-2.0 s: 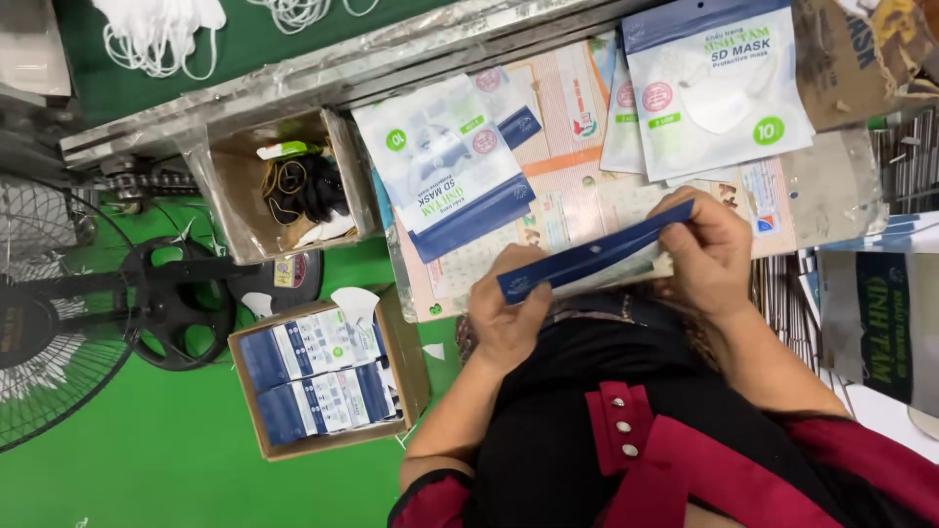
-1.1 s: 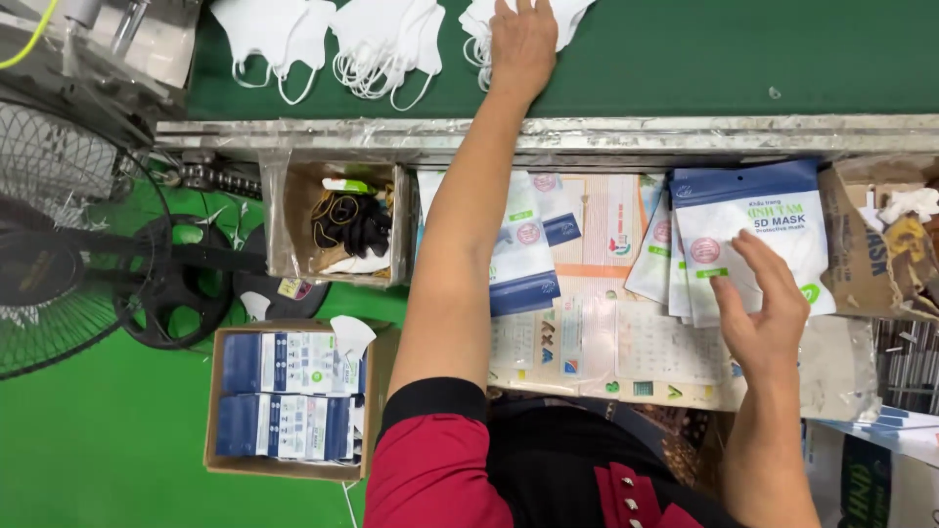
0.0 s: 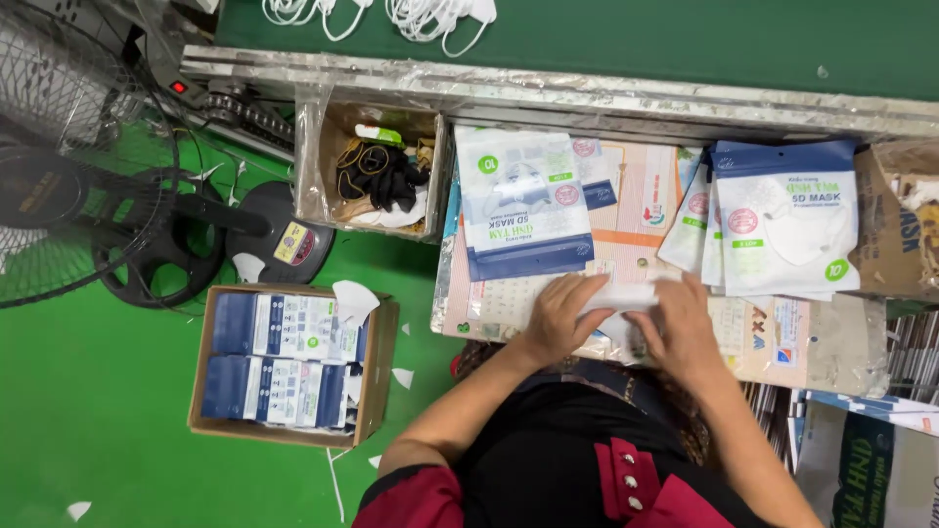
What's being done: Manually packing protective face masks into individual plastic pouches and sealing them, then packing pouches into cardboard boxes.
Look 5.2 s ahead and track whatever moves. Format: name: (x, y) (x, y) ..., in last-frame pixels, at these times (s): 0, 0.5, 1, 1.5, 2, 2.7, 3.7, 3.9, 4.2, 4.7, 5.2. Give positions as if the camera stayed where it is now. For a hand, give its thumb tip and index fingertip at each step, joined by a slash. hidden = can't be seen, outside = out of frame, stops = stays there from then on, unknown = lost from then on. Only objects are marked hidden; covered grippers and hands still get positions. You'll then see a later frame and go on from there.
stack of white masks: (621, 301) (630, 332) (696, 309) (656, 286) (619, 278) (620, 304) (645, 268) (650, 250) (627, 271) (607, 277) hidden
blue and white mask pouch: (524, 202) (524, 202) (503, 200) (510, 194) (545, 215) (606, 259) (594, 234) (611, 238) (622, 253) (615, 268) (632, 320)
left hand: (615, 315)/(607, 275) (596, 326)/(601, 305) (493, 254)/(497, 252) (496, 251)/(495, 249) (557, 263)/(550, 243) (593, 323)/(586, 297) (577, 354)/(571, 355) (566, 330)/(550, 317) (587, 311)/(575, 278) (616, 325)/(616, 297) (578, 337)/(586, 318)
right hand: (627, 315)/(646, 280) (623, 329)/(621, 274) (706, 281)/(709, 273) (668, 263)/(669, 238) (625, 255)/(612, 242) (620, 295)/(617, 281) (653, 259)/(649, 244) (673, 250)/(668, 238) (643, 279)/(643, 259) (612, 354)/(604, 298) (634, 345)/(619, 326)

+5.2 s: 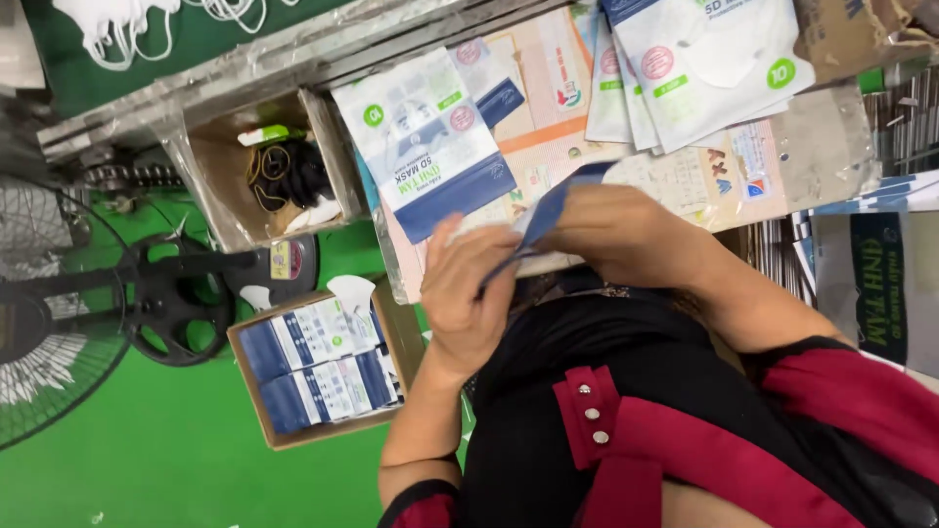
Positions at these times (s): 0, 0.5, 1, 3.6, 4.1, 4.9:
filled blue and white mask pouch: (712, 59) (712, 59) (664, 130) hidden hidden hidden
pile of filled mask pouches: (619, 91) (619, 91) (651, 135) hidden hidden hidden
blue and white mask pouch: (543, 227) (595, 242) (665, 86) hidden hidden hidden
stack of white masks: hidden hidden hidden outside (628, 129) (599, 195)
left hand: (512, 259)/(506, 240) (559, 268)/(554, 248) (649, 45)/(610, 49) outside (611, 211)/(580, 143) (579, 232)/(559, 195)
right hand: (571, 244)/(541, 234) (654, 203)/(658, 209) (716, 57)/(723, 65) (883, 80)/outside (630, 149)/(627, 83) (603, 228)/(604, 185)

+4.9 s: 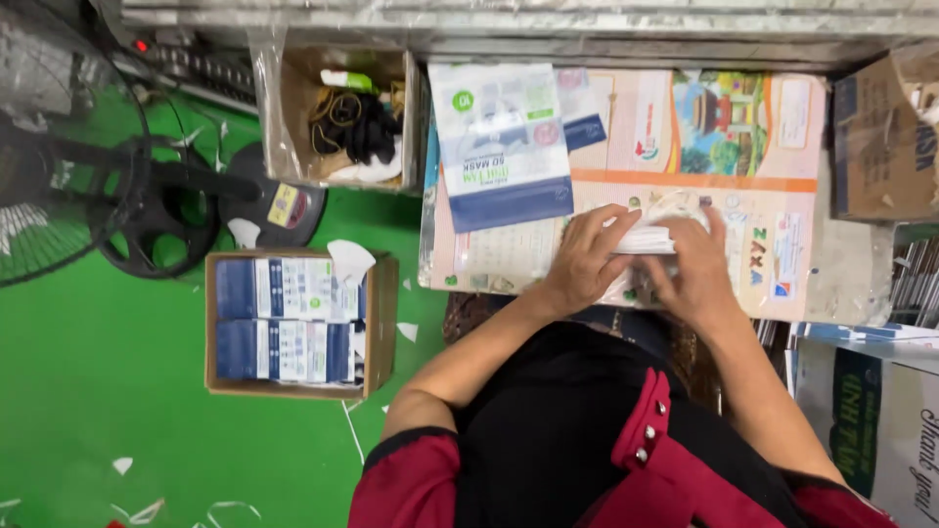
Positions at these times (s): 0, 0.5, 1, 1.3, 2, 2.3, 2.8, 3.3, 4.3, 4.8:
stack of white masks: (644, 239) (690, 290) (658, 253) (622, 242) (664, 287) (607, 295) (608, 305) (599, 316) (614, 272) (589, 223)
blue and white mask pouch: (502, 144) (502, 144) (496, 183) (549, 155) (649, 203) (651, 217) (644, 231) (634, 239) (574, 252) (569, 211)
left hand: (625, 262)/(623, 218) (612, 264)/(600, 254) (480, 206)/(479, 205) (565, 229)/(556, 220) (595, 273)/(602, 238) (592, 288)/(599, 262) (592, 300)/(601, 287) (597, 301)/(591, 283) (586, 273)/(590, 237) (611, 248)/(605, 217)
right hand: (642, 269)/(661, 227) (709, 296)/(684, 265) (693, 226)/(677, 193) (639, 219)/(632, 198) (658, 252)/(664, 238) (629, 269)/(623, 253) (618, 284)/(609, 268) (601, 289)/(598, 276) (662, 255)/(678, 241) (622, 275)/(620, 252)

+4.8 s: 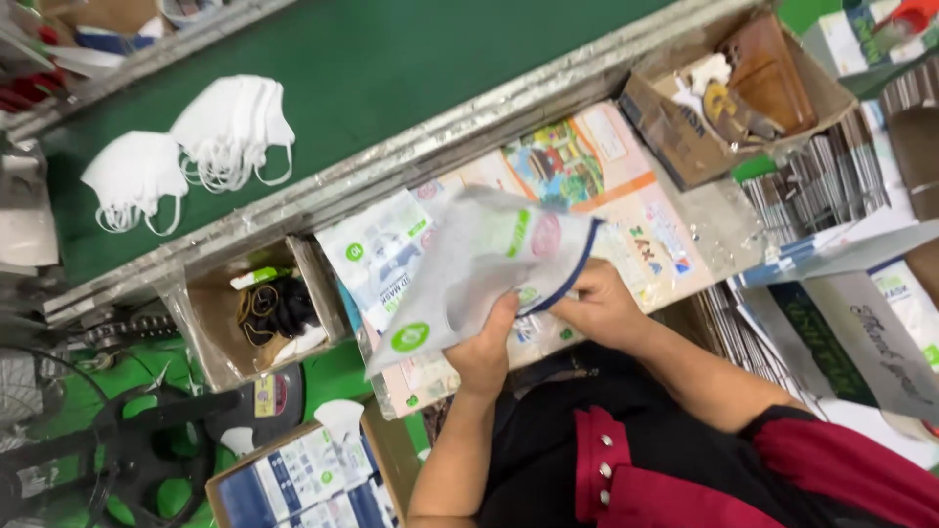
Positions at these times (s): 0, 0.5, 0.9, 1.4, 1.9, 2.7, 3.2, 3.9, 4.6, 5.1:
blue and white mask pouch: (484, 276) (532, 283) (447, 357) (528, 214) (442, 258) stops
stack of white masks: (232, 129) (232, 129) (232, 129) hidden hidden (427, 435) (439, 414) (462, 363) (434, 335) (418, 335)
blue and white mask pouch: (374, 252) (374, 252) (374, 252) (374, 252) (374, 252) (374, 252) (374, 252) (415, 264) (475, 225) (499, 226)
left hand: (515, 299)/(498, 276) (551, 329)/(497, 308) (505, 325)/(501, 319) (450, 162)/(396, 114) unknown
right hand: (545, 311)/(533, 292) (567, 293)/(544, 275) (603, 247)/(599, 228) (680, 129)/(667, 129) (610, 204)/(603, 180) (541, 308)/(532, 285) (582, 291)/(555, 270) (562, 248)/(552, 222) (542, 252)/(540, 232) (553, 255)/(554, 241)

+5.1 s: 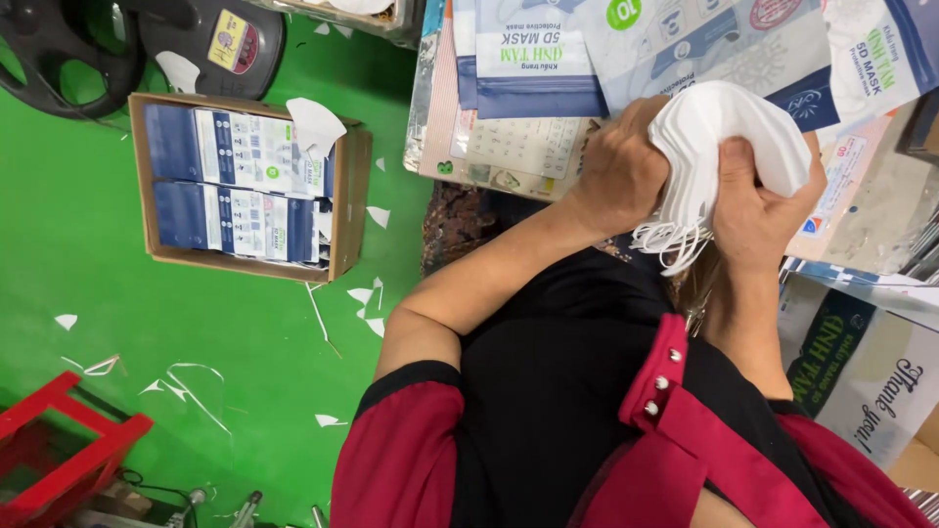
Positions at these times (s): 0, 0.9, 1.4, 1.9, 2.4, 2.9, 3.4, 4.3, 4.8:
stack of white masks: (719, 154) (808, 174) (743, 183) (838, 189) (807, 190) (827, 175) (765, 180) (683, 209) (712, 184)
blue and white mask pouch: (712, 51) (739, 99) (807, 116) (754, 146) (737, 154) (732, 145) (710, 134) (596, 52) (598, 38)
left hand: (684, 154)/(684, 120) (729, 153)/(726, 131) (711, 168)/(700, 142) (743, 153)/(736, 167) (724, 172)/(734, 169) (730, 170)/(738, 169) (650, 170)/(652, 162) unknown
right hand: (732, 137)/(748, 122) (750, 141)/(756, 140) (747, 149)/(767, 134) (746, 162)/(744, 148) (717, 141)/(687, 145) (715, 151)/(691, 142) (683, 154)/(674, 141) (682, 179)/(682, 153) (731, 141)/(710, 118)

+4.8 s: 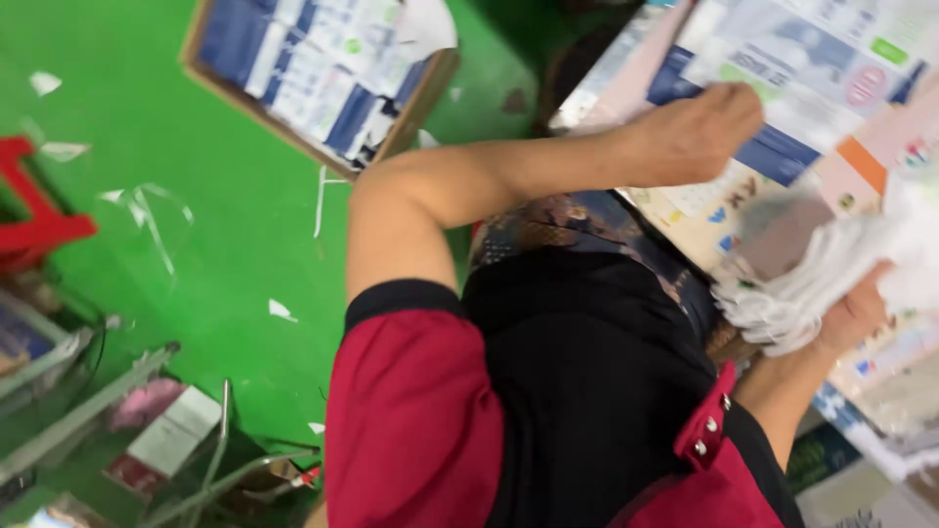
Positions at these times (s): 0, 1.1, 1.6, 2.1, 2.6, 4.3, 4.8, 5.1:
stack of white masks: (822, 279) (911, 254) outside outside hidden hidden hidden hidden
blue and white mask pouch: (800, 81) outside outside outside (866, 320) outside stops
left hand: (713, 133)/(720, 105) (843, 226)/(834, 184) outside (880, 273)/(899, 250) (845, 292)/(877, 285) unknown
right hand: (873, 250)/(860, 218) outside (902, 243)/(932, 235) (910, 246)/outside outside (806, 265)/(820, 249) (851, 254)/(882, 228) outside

